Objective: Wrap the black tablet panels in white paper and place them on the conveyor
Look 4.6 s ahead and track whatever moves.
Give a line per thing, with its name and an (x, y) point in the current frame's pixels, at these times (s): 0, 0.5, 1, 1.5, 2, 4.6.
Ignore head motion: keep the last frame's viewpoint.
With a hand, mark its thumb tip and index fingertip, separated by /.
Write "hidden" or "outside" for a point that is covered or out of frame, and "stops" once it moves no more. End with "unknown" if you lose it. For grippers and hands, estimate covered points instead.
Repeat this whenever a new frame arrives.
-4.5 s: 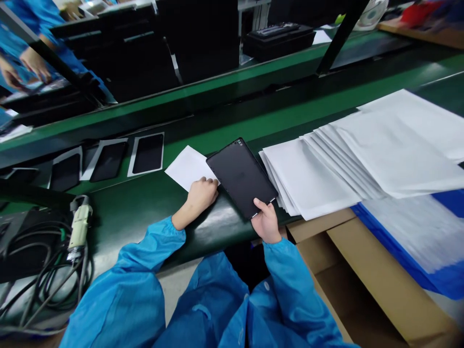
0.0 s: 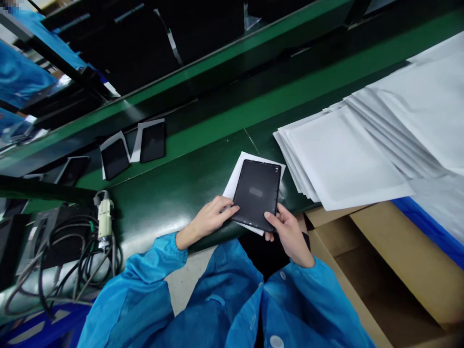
black tablet panel: (257, 194) (283, 200) (276, 205) (281, 213) (253, 219) hidden
white paper sleeve: (251, 191) (213, 181) (210, 169) (210, 169) (214, 168) (409, 262)
left hand: (225, 210)/(237, 207) (184, 189)/(191, 186) (213, 190)/(211, 193) (226, 185)/(222, 192) (232, 188)/(229, 192) (339, 196)/(330, 186)
right hand: (263, 210)/(262, 207) (298, 224)/(298, 216) (289, 227)/(291, 216) (295, 237)/(297, 234) (268, 241)/(269, 244) (383, 268)/(367, 254)

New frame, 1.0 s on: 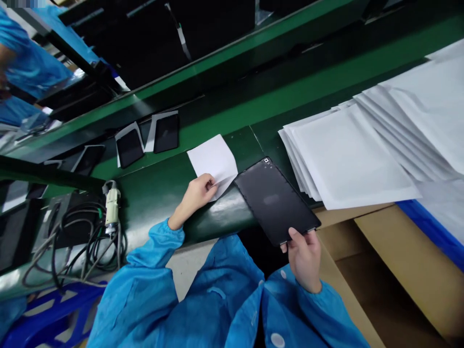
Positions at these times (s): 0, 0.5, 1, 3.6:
black tablet panel: (276, 201) (283, 206) (257, 210) hidden
white paper sleeve: (213, 164) (214, 163) (220, 161) (353, 227)
left hand: (215, 186)/(212, 188) (228, 181)/(223, 187) (234, 184)/(231, 188) (341, 195)/(333, 186)
right hand: (289, 224)/(291, 215) (293, 235)/(296, 231) (266, 237)/(268, 240) (382, 269)/(367, 255)

